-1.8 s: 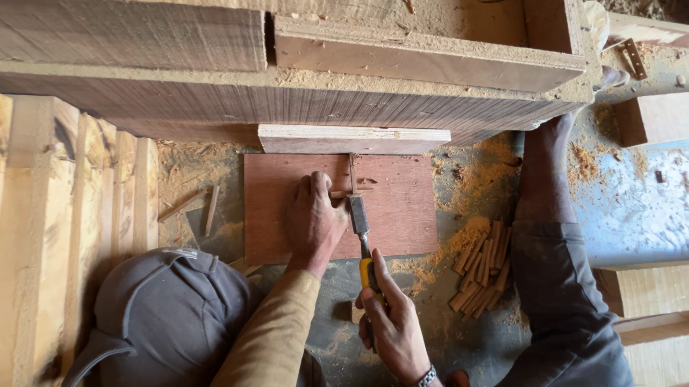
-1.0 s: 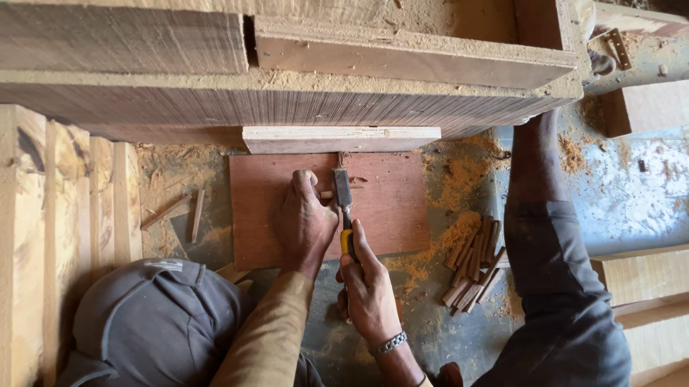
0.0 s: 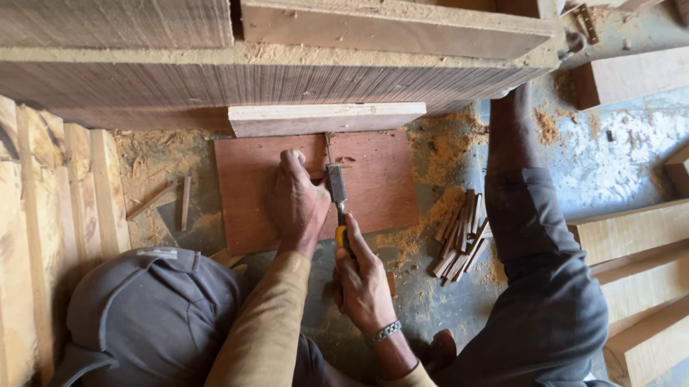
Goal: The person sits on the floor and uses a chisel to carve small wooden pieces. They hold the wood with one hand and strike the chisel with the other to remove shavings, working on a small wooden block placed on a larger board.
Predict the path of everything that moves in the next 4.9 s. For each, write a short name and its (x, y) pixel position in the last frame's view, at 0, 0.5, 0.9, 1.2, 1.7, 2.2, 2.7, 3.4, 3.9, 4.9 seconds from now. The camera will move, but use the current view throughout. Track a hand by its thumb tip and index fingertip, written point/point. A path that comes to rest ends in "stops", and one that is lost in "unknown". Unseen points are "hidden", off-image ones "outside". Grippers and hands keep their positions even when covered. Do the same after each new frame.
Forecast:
chisel with yellow and black handle: (342, 230) (347, 226) (349, 231) (343, 221) (351, 227) (346, 219) (368, 205) (350, 249) (343, 249) (342, 247)
left hand: (326, 173)/(304, 163) (328, 175)/(303, 159) (330, 172)/(306, 160) (333, 173)/(300, 160) (335, 178)/(304, 162) (335, 175)/(301, 157) (338, 175)/(301, 149) stops
right hand: (344, 253)/(356, 215) (346, 249)/(356, 212) (349, 248)/(355, 211) (343, 238)/(346, 203) (353, 244)/(359, 206) (344, 235)/(354, 201) (368, 217)/(366, 192) (351, 271)/(360, 235) (342, 272)/(353, 235) (338, 270)/(352, 233)

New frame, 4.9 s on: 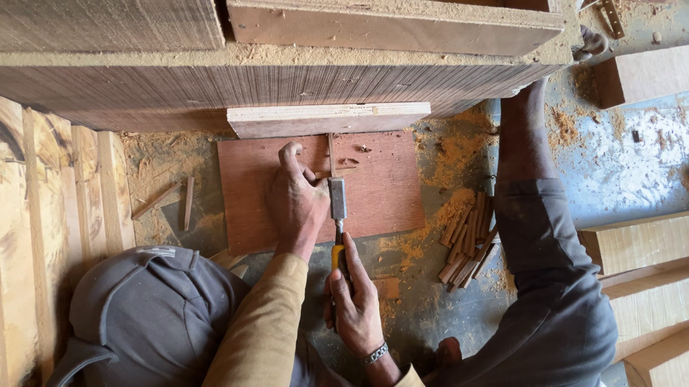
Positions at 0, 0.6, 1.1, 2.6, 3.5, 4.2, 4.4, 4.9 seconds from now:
chisel with yellow and black handle: (339, 248) (331, 246) (333, 246) (337, 246) (339, 245) (332, 205) (333, 211) (386, 216)
right hand: (333, 272)/(350, 234) (322, 267)/(339, 230) (329, 266)/(344, 226) (332, 260)/(345, 223) (337, 263)/(345, 224) (331, 219)/(336, 185) (331, 223)/(337, 184) (393, 221)/(396, 190)

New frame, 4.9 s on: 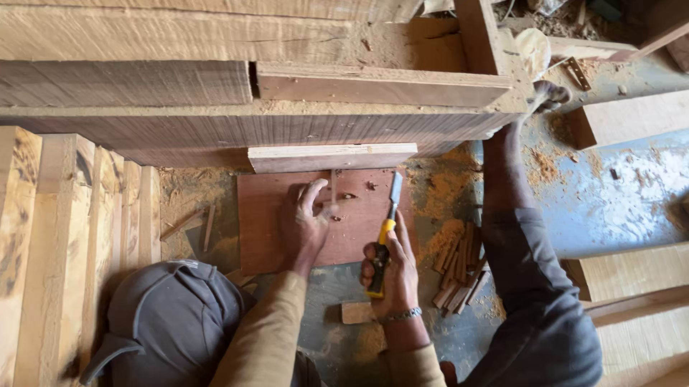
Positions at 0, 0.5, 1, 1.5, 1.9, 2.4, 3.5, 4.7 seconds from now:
chisel with yellow and black handle: (386, 229) (386, 263) (382, 259) (381, 257) (374, 250) (368, 254) (374, 247) (373, 249)
left hand: (338, 201)/(325, 177) (339, 208)/(321, 201) (340, 212)/(319, 185) (319, 175)/(318, 183) (322, 176)/(319, 174) (336, 224)/(318, 190) (324, 179)/(334, 175) (336, 203)/(328, 211)
right hand: (392, 232)/(396, 207) (384, 278)/(392, 246) (373, 282)/(382, 257) (371, 278)/(380, 254) (364, 272)/(371, 248) (361, 276)/(368, 249) (368, 268)/(375, 244) (367, 270)/(373, 246)

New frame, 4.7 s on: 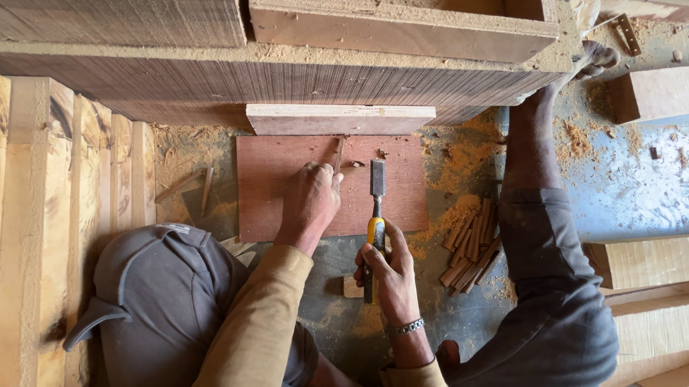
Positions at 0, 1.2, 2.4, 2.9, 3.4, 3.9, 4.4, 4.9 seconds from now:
chisel with yellow and black handle: (376, 225) (349, 237) (340, 215) (337, 210) (338, 203) (388, 203) (377, 221) (350, 246)
left hand: (339, 174)/(330, 182) (337, 174)/(316, 161) (334, 170)/(316, 150) (335, 174)/(313, 148) (336, 172)/(312, 142) (339, 174)/(332, 161) (342, 179)/(325, 179) (338, 180)/(318, 162)
right hand: (367, 246)/(375, 221) (348, 239)/(357, 208) (335, 214)/(351, 187) (336, 208)/(347, 182) (335, 197)/(343, 171) (398, 200)/(403, 173) (381, 220)/(386, 191) (349, 243)/(359, 215)

